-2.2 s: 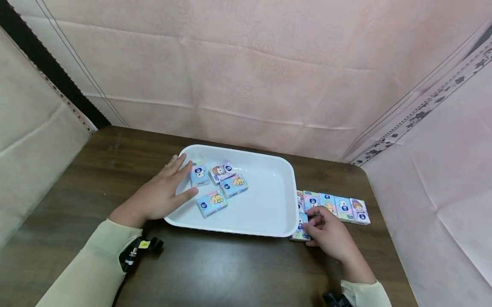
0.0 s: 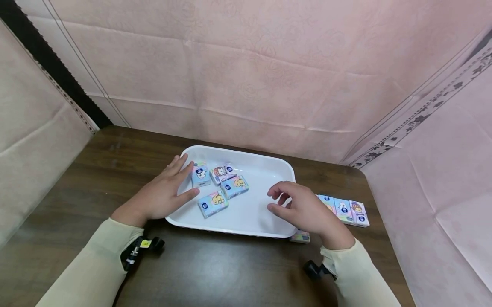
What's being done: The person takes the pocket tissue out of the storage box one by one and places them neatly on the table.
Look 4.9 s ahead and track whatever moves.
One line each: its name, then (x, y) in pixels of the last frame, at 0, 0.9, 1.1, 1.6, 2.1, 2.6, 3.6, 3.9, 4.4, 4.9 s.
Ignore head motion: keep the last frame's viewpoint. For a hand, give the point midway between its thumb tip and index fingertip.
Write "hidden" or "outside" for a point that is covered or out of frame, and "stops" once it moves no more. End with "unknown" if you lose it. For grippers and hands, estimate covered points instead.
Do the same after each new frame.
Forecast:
blue tissue pack with yellow cartoon: (234, 186) (234, 186) (234, 186) (234, 187) (234, 188) (236, 192) (242, 197) (251, 194) (259, 201) (279, 214)
right hand: (266, 204) (241, 193) (236, 188) (231, 182) (229, 185) (228, 188) (236, 191) (245, 188) (256, 194) (277, 204)

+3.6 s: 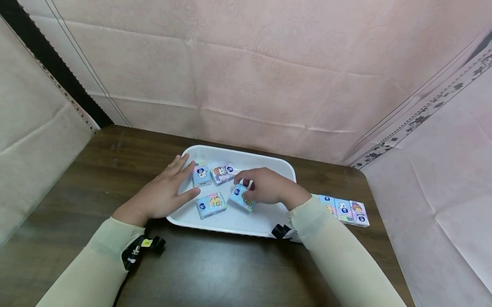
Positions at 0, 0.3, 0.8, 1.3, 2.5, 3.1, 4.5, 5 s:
blue tissue pack with yellow cartoon: (242, 197) (252, 193) (259, 201) (280, 214) (316, 225) (320, 230) (316, 230) (316, 230)
right hand: (237, 191) (246, 187) (257, 194) (277, 204) (316, 214) (323, 221) (320, 218) (308, 220)

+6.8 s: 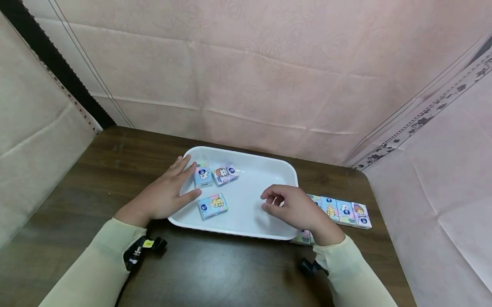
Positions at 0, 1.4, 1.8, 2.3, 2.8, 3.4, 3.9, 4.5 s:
blue tissue pack with yellow cartoon: (213, 206) (213, 206) (212, 206) (213, 209) (220, 209) (237, 201) (254, 207) (281, 214)
right hand: (260, 205) (211, 190) (203, 200) (203, 206) (211, 205) (230, 194) (251, 197) (278, 204)

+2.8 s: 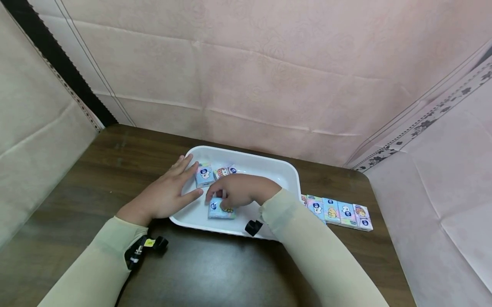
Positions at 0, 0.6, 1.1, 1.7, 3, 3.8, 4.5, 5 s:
blue tissue pack with yellow cartoon: (221, 209) (238, 201) (256, 208) (283, 215) (335, 228) (341, 233) stops
right hand: (213, 205) (232, 194) (253, 198) (280, 205) (333, 217) (342, 223) (340, 226) (338, 226)

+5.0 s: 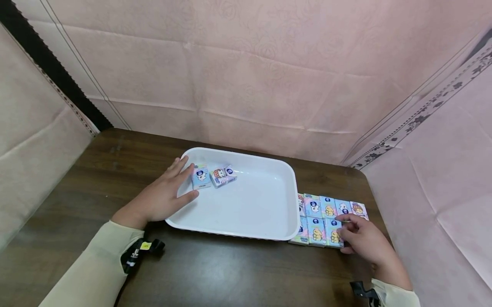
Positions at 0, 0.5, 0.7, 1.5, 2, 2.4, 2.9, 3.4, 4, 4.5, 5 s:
right hand: (336, 224) (335, 225) (335, 225) (335, 224) (338, 222) (334, 218) (311, 214) (276, 203) (248, 192) (233, 179) (220, 173)

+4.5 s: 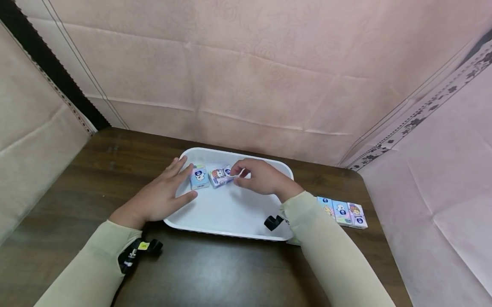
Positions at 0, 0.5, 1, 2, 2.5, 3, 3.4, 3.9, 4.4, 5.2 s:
purple cartoon tissue pack: (221, 176) (221, 176) (220, 176) (226, 182) (232, 180) (248, 177) (259, 179) (271, 191) (301, 208) (340, 231)
right hand: (231, 179) (219, 173) (215, 174) (217, 180) (226, 177) (243, 171) (254, 173) (269, 183) (299, 198) (339, 220)

